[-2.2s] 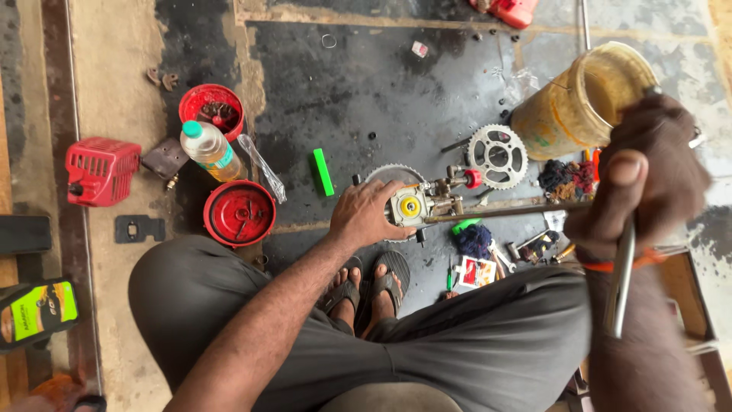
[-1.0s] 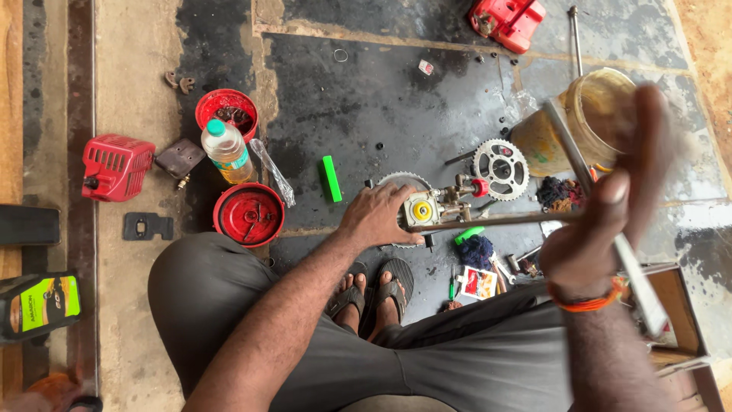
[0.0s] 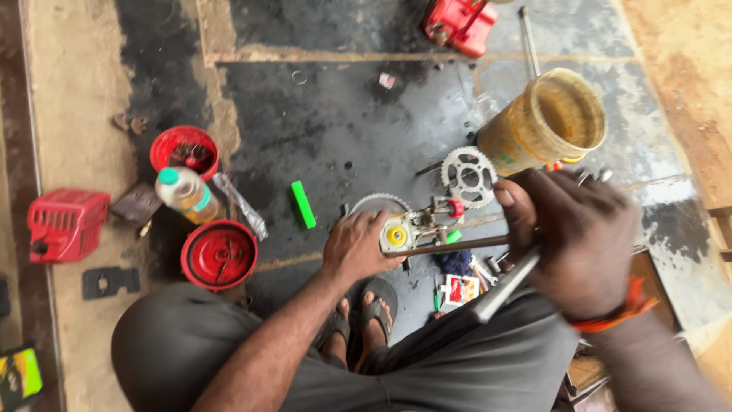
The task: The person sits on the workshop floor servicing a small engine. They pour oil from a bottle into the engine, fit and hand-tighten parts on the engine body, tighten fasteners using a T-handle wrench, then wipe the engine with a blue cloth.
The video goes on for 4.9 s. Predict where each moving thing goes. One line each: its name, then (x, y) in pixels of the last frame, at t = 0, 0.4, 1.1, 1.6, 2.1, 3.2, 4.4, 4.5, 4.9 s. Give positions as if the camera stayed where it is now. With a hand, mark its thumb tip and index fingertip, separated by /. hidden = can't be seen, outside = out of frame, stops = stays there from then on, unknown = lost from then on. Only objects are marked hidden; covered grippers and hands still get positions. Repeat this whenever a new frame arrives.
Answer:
steel T-handle wrench: (498, 241) (517, 230) (520, 246) (515, 248) (501, 272) (535, 245) (534, 176) (526, 183) (509, 193)
right hand: (502, 180)/(517, 203) (519, 170)/(540, 200) (692, 222)/(571, 246) (649, 225)/(543, 257) (515, 302)/(545, 233) (672, 228)/(559, 236) (607, 120)/(552, 111) (611, 126)/(552, 102) (541, 165)/(495, 178)

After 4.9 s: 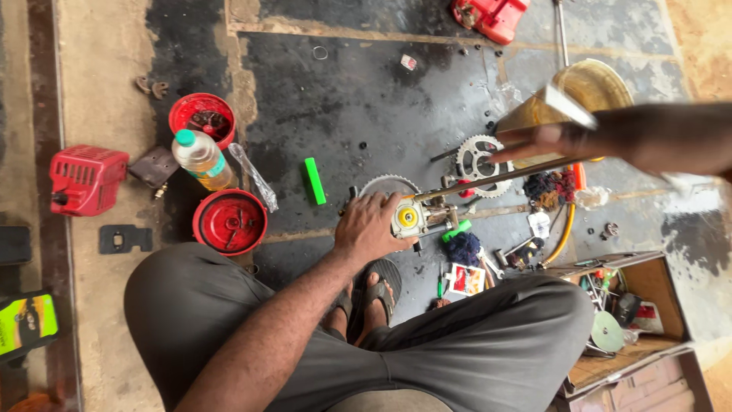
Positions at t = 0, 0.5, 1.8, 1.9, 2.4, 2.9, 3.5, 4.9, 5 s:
steel T-handle wrench: (526, 171) (535, 146) (518, 172) (524, 181) (552, 180) (510, 156) (522, 292) hidden hidden
dark blue cloth: (462, 248) (462, 248) (462, 248) (462, 248) (462, 248) (462, 248) (462, 248) (524, 212) (548, 210)
left hand: (412, 245)/(397, 196) (411, 244)/(395, 192) (404, 249)/(399, 194) (404, 251)/(399, 195) (405, 251)/(401, 196) (402, 249)/(396, 196) (401, 245)/(386, 205) (416, 251)/(410, 207) (413, 255)/(407, 210)
right hand: (564, 140)/(513, 156) (655, 69)/(595, 44) (544, 200)/(563, 140) (547, 211)/(559, 146) (566, 124)/(568, 147) (689, 127)/(586, 145) (549, 277)/(541, 279) (534, 225)/(535, 217) (557, 219)/(562, 207)

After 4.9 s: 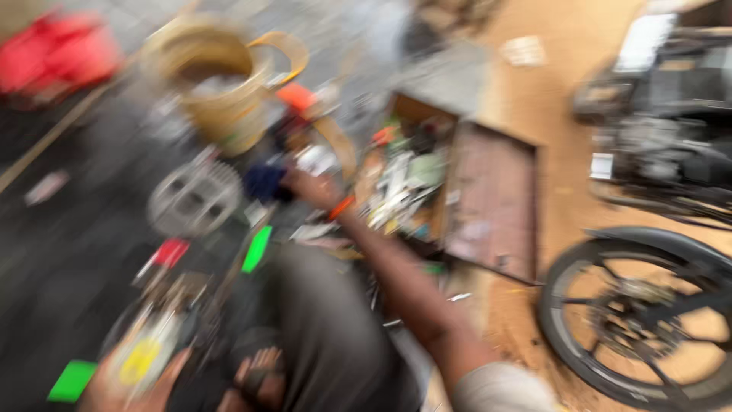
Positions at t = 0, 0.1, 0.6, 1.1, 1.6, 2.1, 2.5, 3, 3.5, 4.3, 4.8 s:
small silver engine with red knob and orange tube: (149, 349) (148, 350) (146, 344) (140, 345) (145, 347) (146, 352) (134, 361) (129, 362) (139, 351) (143, 343) (145, 340)
dark blue cloth: (267, 183) (266, 170) (186, 321) (186, 340) (125, 323) (148, 329) (117, 399) (114, 410) (194, 374) (221, 265) (225, 337)
left hand: (188, 358)/(136, 338) (190, 363)/(135, 345) (179, 369)/(112, 355) (189, 374)/(101, 355) (187, 366)/(111, 355) (153, 387)/(115, 340) (124, 397)/(105, 345) (129, 389)/(107, 343) (153, 379)/(111, 340) (172, 374)/(113, 341) (172, 356)/(116, 350)
right hand: (283, 184)/(276, 177) (276, 170)/(268, 158) (189, 354)/(200, 330) (180, 345)/(189, 357) (142, 335)/(150, 319) (159, 334)/(151, 309) (126, 400)/(102, 393) outside (182, 369)/(169, 362) (223, 247)/(197, 256) (204, 324)/(191, 323)

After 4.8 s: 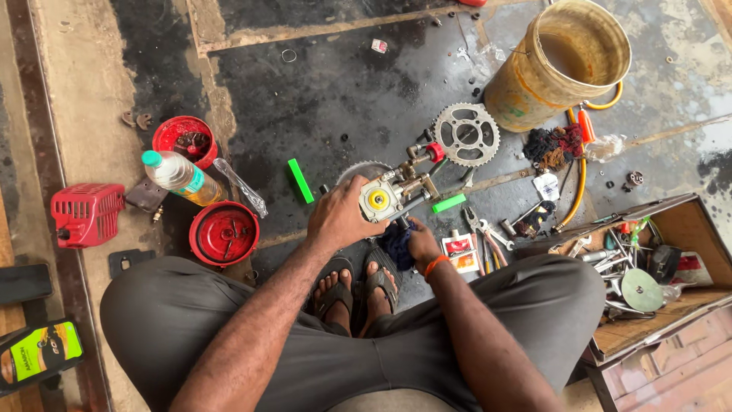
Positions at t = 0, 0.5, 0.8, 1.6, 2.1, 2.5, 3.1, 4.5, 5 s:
small silver engine with red knob and orange tube: (382, 198) (378, 194) (382, 209) (358, 173) (362, 191) (355, 180) (359, 195) (360, 215) (365, 214)
dark blue cloth: (397, 244) (396, 240) (393, 252) (393, 244) (443, 244) (420, 236) (438, 212) (405, 227) (407, 223)
left hand: (384, 224)/(365, 186) (386, 218)/(358, 186) (391, 230)/(360, 196) (371, 195)/(335, 175) (363, 225)/(351, 183) (360, 207)/(338, 171) (362, 241)/(357, 200) (350, 200)/(318, 191) (351, 199)/(321, 189)
right hand: (396, 222)/(389, 213) (389, 214)/(388, 211) (389, 220)/(389, 213) (388, 227)/(388, 222) (433, 220)/(422, 226) (417, 215)/(418, 217) (455, 182)/(440, 189) (405, 222)/(413, 212) (405, 223)/(413, 211)

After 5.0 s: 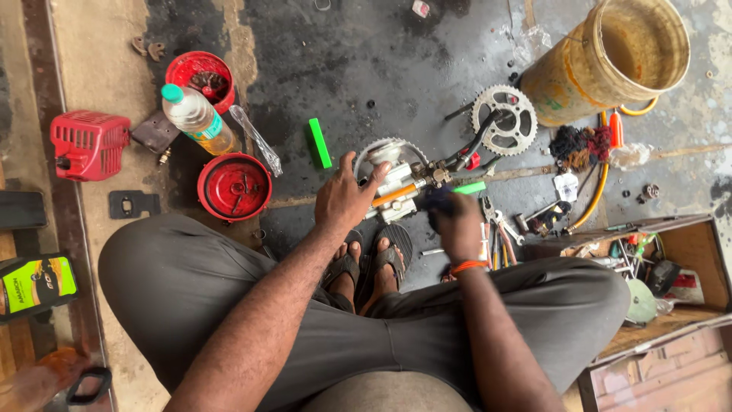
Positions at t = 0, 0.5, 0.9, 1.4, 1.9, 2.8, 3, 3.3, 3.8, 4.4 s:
small silver engine with red knob and orange tube: (395, 189) (394, 188) (396, 189) (400, 189) (404, 186) (395, 188) (402, 187) (408, 178) (421, 184) (416, 181)
dark blue cloth: (436, 204) (413, 220) (478, 211) (462, 204) (428, 195) (493, 223) (486, 219) (510, 218) (461, 260) (417, 249)
left hand: (385, 170)/(349, 155) (389, 171)/(348, 148) (394, 167)/(346, 134) (462, 234)/(461, 228) (416, 149)/(395, 134) (439, 146)/(402, 134) (414, 133)/(380, 139) (383, 167)/(367, 181) (400, 188)/(403, 196) (394, 190)/(403, 204)
right hand: (434, 204)/(444, 192) (424, 202)/(414, 199) (504, 185)/(494, 178) (467, 193)/(461, 186) (423, 202)/(449, 187) (530, 199)/(507, 191) (516, 197)/(499, 193) (540, 197)/(520, 192) (463, 224)/(460, 228) (429, 208)/(430, 205)

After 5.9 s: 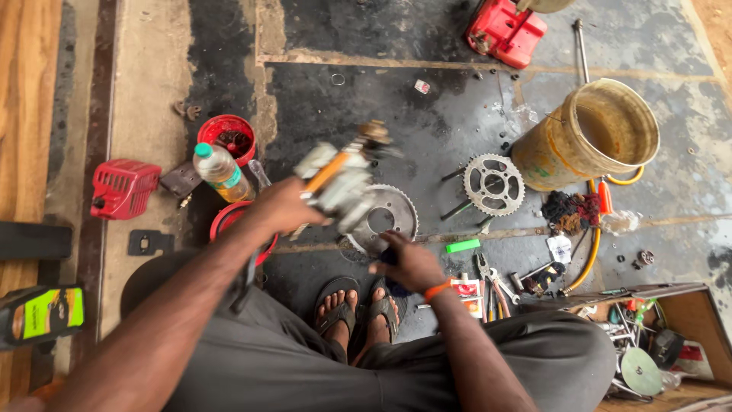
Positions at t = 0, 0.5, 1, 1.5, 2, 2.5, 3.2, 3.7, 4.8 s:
small silver engine with red knob and orange tube: (336, 181) (250, 146) (264, 122) (275, 132) (314, 159) (367, 184) stops
dark blue cloth: (395, 272) (360, 190) (394, 162) (453, 221) (364, 227) (418, 275) (391, 264) (373, 253) (365, 261)
dark grey solid sprocket stand: (382, 219) (365, 153) (295, 109) stops
silver slotted sprocket stand: (494, 184) (494, 184) (494, 184) (472, 187) (355, 197) (353, 208) stops
left hand: (325, 225)/(310, 210) (268, 184)/(265, 176) (278, 158)/(277, 145) (293, 169)/(286, 162) (321, 200)/(297, 183) (351, 211)/(340, 182) (349, 215)/(342, 183) (349, 209)/(339, 189) (343, 191)/(325, 188)
right hand: (377, 267)/(387, 231) (346, 184)/(356, 163) (383, 148)/(390, 129) (436, 209)/(456, 200) (344, 214)/(361, 198) (421, 237)/(417, 245) (380, 237)/(384, 233) (378, 221)/(381, 230) (371, 229)/(359, 233)

